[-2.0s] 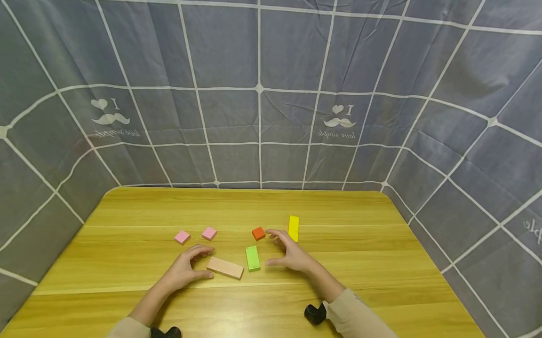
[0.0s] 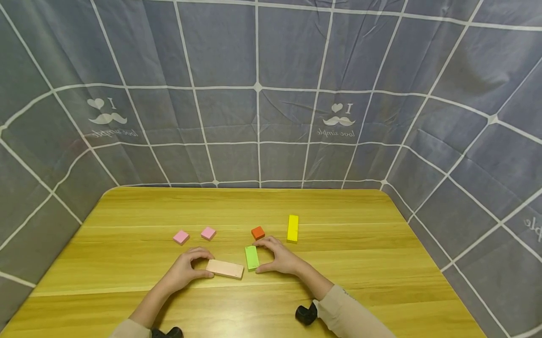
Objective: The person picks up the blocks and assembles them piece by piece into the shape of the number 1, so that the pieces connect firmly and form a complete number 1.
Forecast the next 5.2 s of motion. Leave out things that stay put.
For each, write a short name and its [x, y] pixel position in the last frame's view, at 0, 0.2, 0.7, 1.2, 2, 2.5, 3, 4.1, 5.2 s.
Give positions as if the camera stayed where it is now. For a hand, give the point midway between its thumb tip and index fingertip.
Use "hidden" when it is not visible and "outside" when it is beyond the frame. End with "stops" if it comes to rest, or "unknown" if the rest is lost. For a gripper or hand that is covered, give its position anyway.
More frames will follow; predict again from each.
natural wooden block: [225, 269] [227, 269] [249, 280] [262, 292] [265, 295] stops
green block: [252, 257] [252, 257] [252, 257] [252, 257] [252, 257] [252, 258] [257, 254] [266, 269] [265, 273]
left hand: [212, 268] [214, 270] [233, 283] [247, 295] [251, 299] stops

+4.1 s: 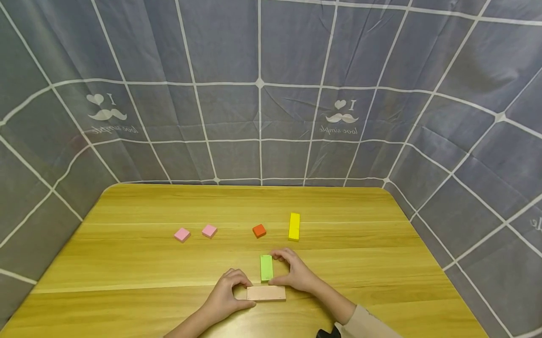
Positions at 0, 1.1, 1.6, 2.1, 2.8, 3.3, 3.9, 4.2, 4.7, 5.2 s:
right hand: [265, 269] [266, 267] [266, 271] [266, 268] [292, 226] stops

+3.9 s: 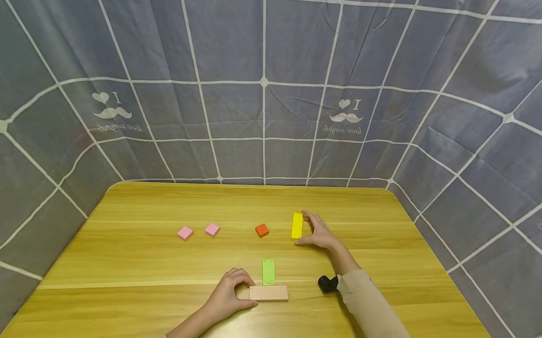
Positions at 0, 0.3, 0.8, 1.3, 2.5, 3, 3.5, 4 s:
yellow block: [296, 225] [296, 225] [297, 226] [299, 226] [276, 235] [271, 237] [266, 238] [265, 238]
right hand: [295, 226] [296, 227] [296, 227] [297, 227] [275, 236] [269, 238] [264, 239] [263, 239]

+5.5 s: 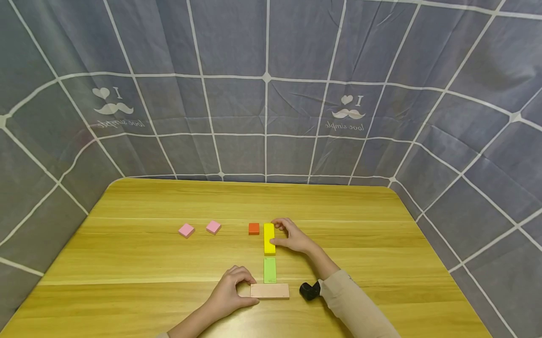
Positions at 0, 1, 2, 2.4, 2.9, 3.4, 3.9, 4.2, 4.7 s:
small red-orange block: [254, 228] [254, 228] [254, 228] [254, 228] [254, 228] [254, 228] [253, 227] [256, 225] [265, 218]
right hand: [268, 233] [267, 236] [263, 228] [256, 228] [252, 229] [252, 229] [252, 229] [254, 226] [265, 219]

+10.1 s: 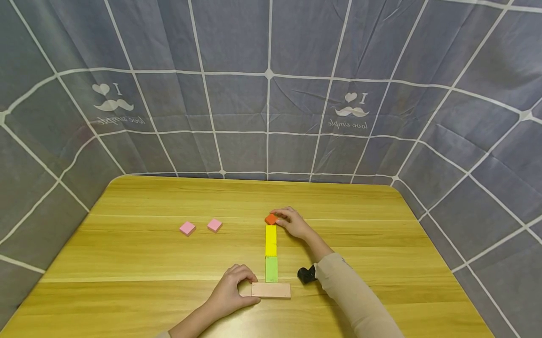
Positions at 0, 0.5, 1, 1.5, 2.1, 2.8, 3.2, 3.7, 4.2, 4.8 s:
small pink block: [187, 228] [187, 228] [187, 228] [187, 228] [187, 228] [187, 228] [187, 228] [187, 228] [186, 227] [214, 223]
left hand: [256, 295] [256, 294] [248, 273] [214, 237] [186, 225] [181, 228] [183, 230] [183, 231] [184, 231] [211, 226]

